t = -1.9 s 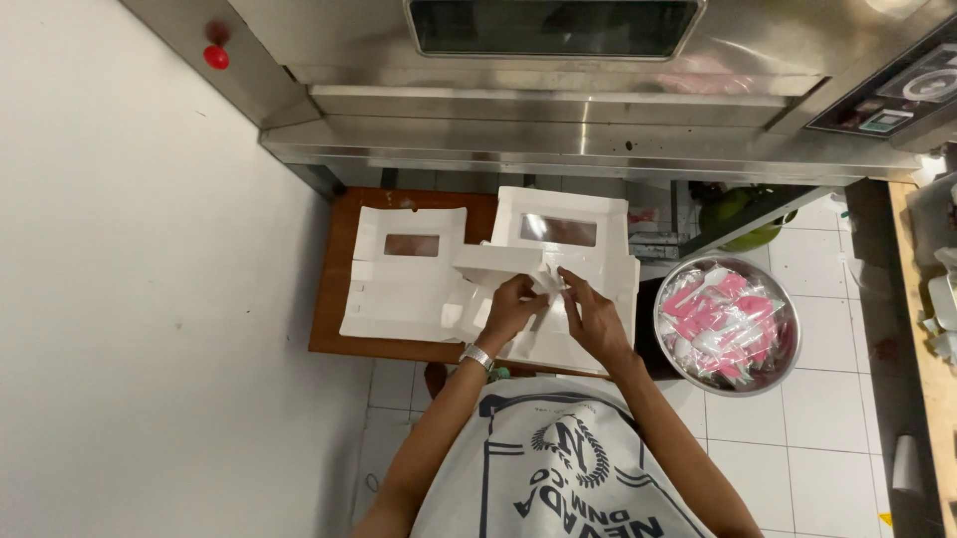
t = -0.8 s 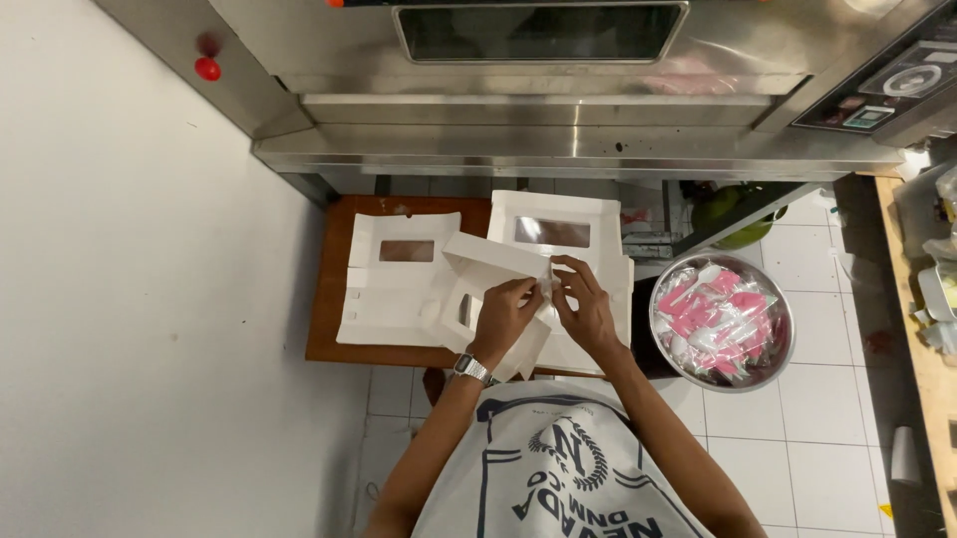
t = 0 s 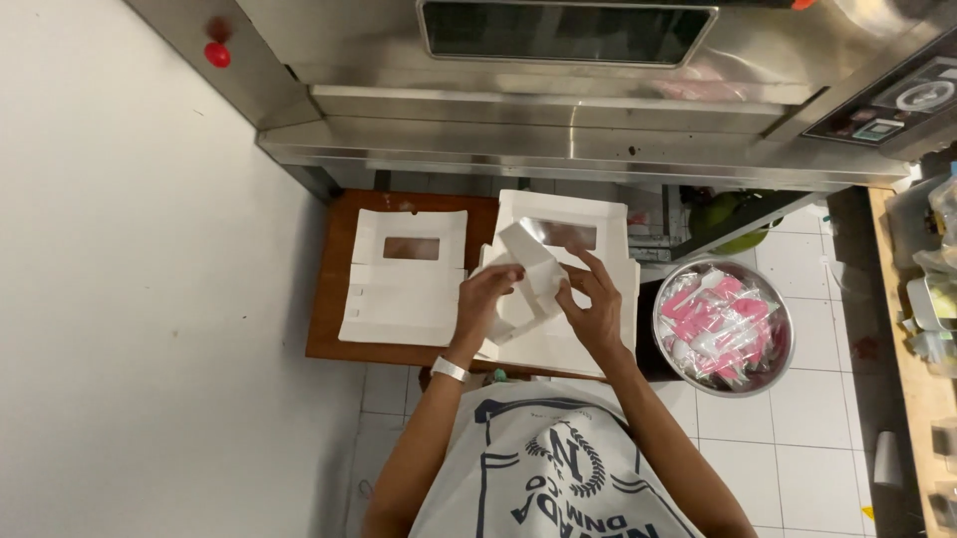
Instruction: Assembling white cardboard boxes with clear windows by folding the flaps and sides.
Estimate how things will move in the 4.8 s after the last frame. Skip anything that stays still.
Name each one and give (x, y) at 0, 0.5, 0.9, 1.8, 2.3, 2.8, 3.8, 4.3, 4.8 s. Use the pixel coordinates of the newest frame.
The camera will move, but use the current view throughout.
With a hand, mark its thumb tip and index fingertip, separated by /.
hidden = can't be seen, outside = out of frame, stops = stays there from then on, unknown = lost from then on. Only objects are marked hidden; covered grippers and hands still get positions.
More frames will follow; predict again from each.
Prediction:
white cardboard box with clear window: (523, 279) (469, 224) (427, 231) (408, 276) (421, 263) (481, 268) (510, 263) (518, 270) (527, 266)
left hand: (509, 268)/(516, 269) (436, 215)/(475, 248) (461, 247)/(475, 236) (446, 278)/(448, 285) (467, 275)/(466, 283) (511, 274)/(504, 271) (552, 288)/(532, 268) (554, 280)/(545, 266) (546, 270)/(537, 259)
right hand: (560, 279)/(560, 276) (522, 272)/(540, 233) (441, 265)/(457, 231) (438, 281)/(433, 277) (473, 285)/(479, 287) (513, 287)/(515, 292) (574, 286)/(574, 282) (573, 280)/(576, 284) (563, 284)/(572, 276)

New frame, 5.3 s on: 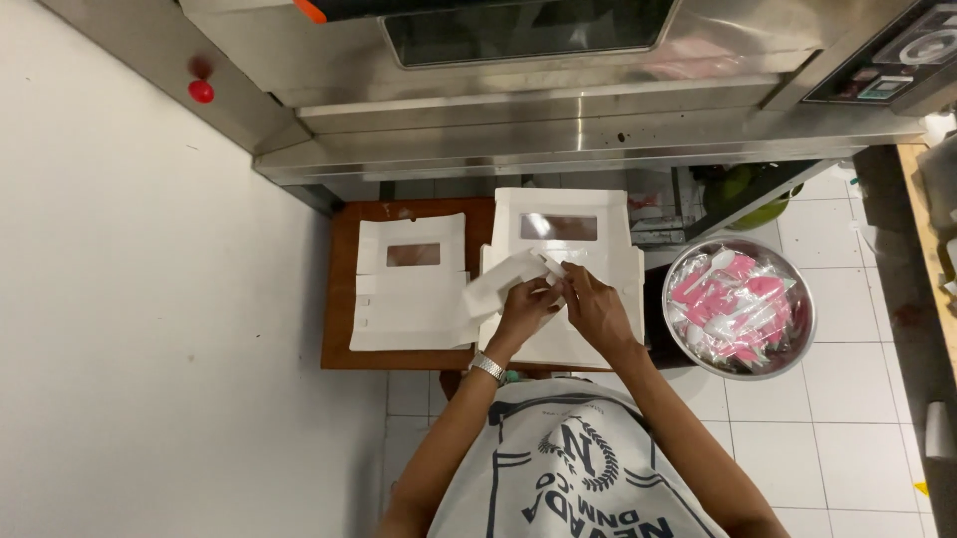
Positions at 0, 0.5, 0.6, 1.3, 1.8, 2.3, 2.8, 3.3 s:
white cardboard box with clear window: (508, 281) (504, 270) (489, 273) (381, 261) (417, 277) (397, 274) (404, 273) (405, 271)
left hand: (567, 283)/(559, 289) (505, 295)/(504, 295) (500, 295)/(491, 291) (386, 314)/(405, 294) (398, 337)/(408, 325) (394, 306)/(390, 281) (391, 302)/(381, 275) (398, 254)/(389, 226)
right hand: (566, 286)/(564, 271) (539, 280)/(546, 288) (529, 271)/(532, 282) (435, 288)/(441, 268) (455, 310)/(450, 304) (398, 293)/(401, 273) (409, 296)/(419, 272) (405, 246)/(422, 220)

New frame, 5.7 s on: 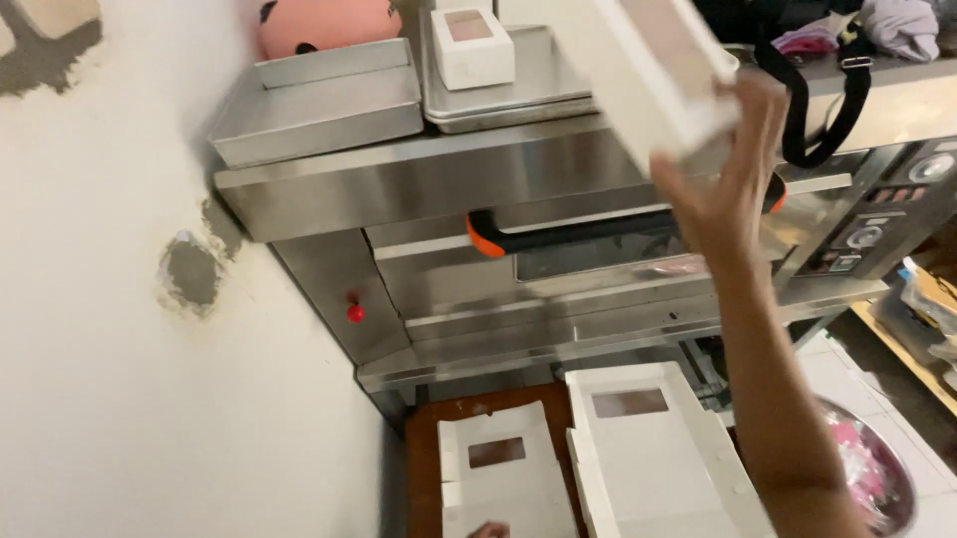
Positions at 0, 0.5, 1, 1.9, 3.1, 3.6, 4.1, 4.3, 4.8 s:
white cardboard box with clear window: (650, 67) (636, 467) (687, 464) (705, 457) (693, 454) (690, 449) (712, 439) (708, 459) (699, 461)
plastic packet of pink and white cutlery: hidden hidden hidden hidden (813, 436) (835, 418) hidden hidden hidden
left hand: (513, 514)/(519, 518) (612, 458)/(621, 453) (674, 467)/(641, 435) (675, 479)/(671, 460) (673, 481)/(665, 476) (674, 473)/(665, 469) (679, 458)/(664, 459) (711, 435)/(713, 441) (732, 437)/(722, 442)
right hand: (654, 158)/(722, 80) (632, 499)/(646, 463) (697, 454)/(691, 427) (761, 449)/(733, 436) (824, 450)/(812, 431) (818, 426)/(830, 408) (731, 447)/(726, 406) (723, 454)/(713, 415) (733, 450)/(727, 433)

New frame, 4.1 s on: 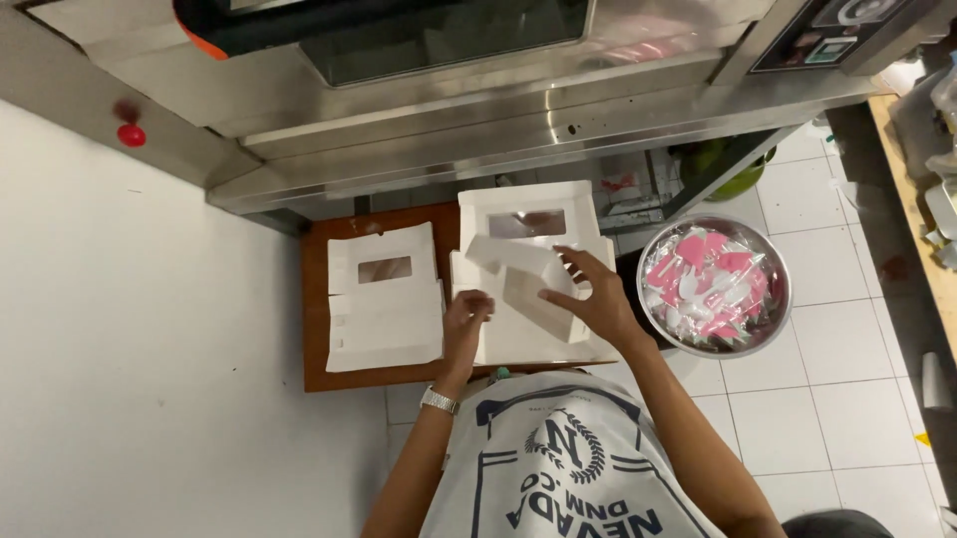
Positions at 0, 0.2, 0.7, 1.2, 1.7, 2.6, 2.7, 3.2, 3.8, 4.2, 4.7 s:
white cardboard box with clear window: (526, 284) (508, 306) (483, 312) (473, 304) (500, 298) (504, 284) (522, 277) (496, 257) (491, 236) (498, 244) (490, 285)
left hand: (496, 298)/(489, 296) (515, 284)/(527, 285) (520, 291)/(517, 293) (526, 301)/(522, 301) (528, 297)/(523, 296) (530, 288)/(528, 282) (515, 279)/(512, 272) (454, 251)/(505, 249) (526, 272)/(526, 240) (528, 279)/(537, 258) (542, 288)/(538, 283)
right hand: (540, 294)/(556, 249) (523, 302)/(528, 261) (521, 303)/(524, 285) (532, 295)/(531, 296) (536, 294)/(539, 300) (551, 292)/(551, 298) (559, 288)/(559, 294) (531, 306)/(535, 289) (538, 286)/(546, 269) (536, 298)/(556, 277) (545, 295)/(549, 291)

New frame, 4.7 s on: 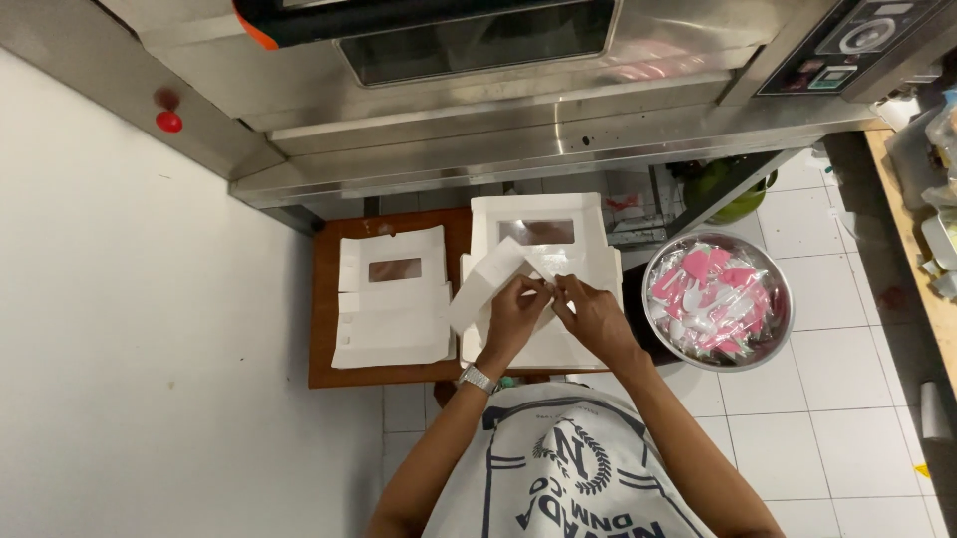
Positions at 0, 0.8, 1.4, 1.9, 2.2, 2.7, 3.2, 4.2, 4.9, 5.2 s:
white cardboard box with clear window: (502, 284) (513, 296) (494, 288) (467, 259) (437, 287) (356, 277) (295, 293) (310, 308) (316, 305) (310, 301)
left hand: (553, 288)/(548, 284) (548, 301)/(546, 311) (521, 287)/(522, 292) (484, 280)/(485, 288) (422, 273)/(424, 277) (383, 321)/(390, 290) (317, 281)/(341, 277) (319, 275)/(330, 281) (320, 298)/(327, 299) (358, 286)/(363, 286)
right hand: (555, 295)/(559, 292) (556, 301)/(554, 292) (528, 283)/(530, 287) (505, 266)/(504, 268) (429, 310)/(440, 259) (421, 289)/(413, 272) (311, 304)/(312, 279) (334, 302)/(336, 284) (369, 295)/(368, 292) (363, 295)/(365, 300)

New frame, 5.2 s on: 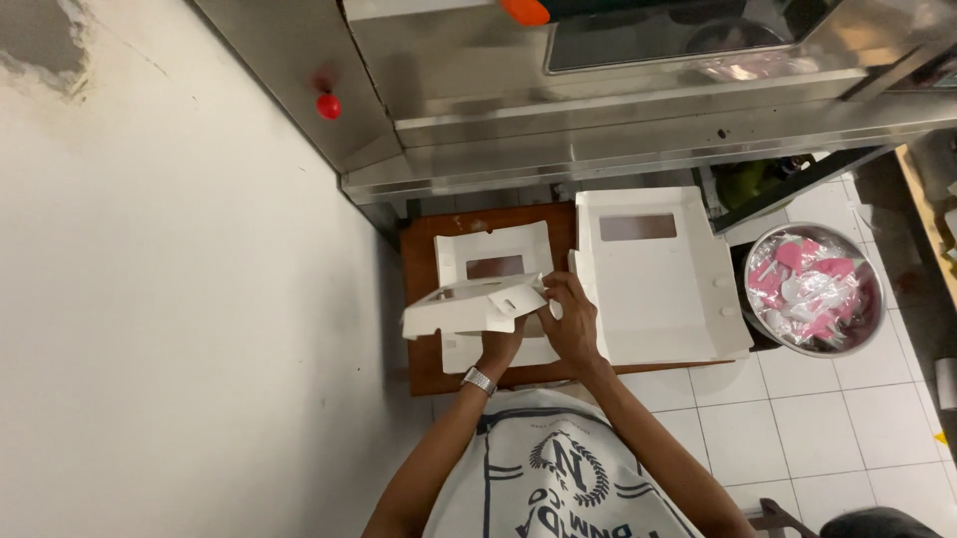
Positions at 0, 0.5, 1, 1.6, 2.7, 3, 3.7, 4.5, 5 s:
white cardboard box with clear window: (478, 305) (480, 290) (503, 297) (476, 290) (478, 298) (494, 292) (488, 307) (489, 320) (488, 311)
left hand: (537, 287)/(535, 286) (529, 295)/(526, 291) (517, 292)/(517, 281) (533, 287)/(506, 261) (540, 297)/(534, 311) (529, 295)/(527, 309) (452, 254)/(473, 255) (551, 289)/(536, 272) (547, 293)/(536, 296)
right hand: (540, 296)/(545, 301) (538, 292)/(544, 299) (532, 301)/(544, 295) (531, 312)/(545, 299) (551, 292)/(551, 292) (560, 287)/(560, 281) (547, 326)/(558, 283) (550, 285)/(552, 284) (557, 291)/(558, 301)

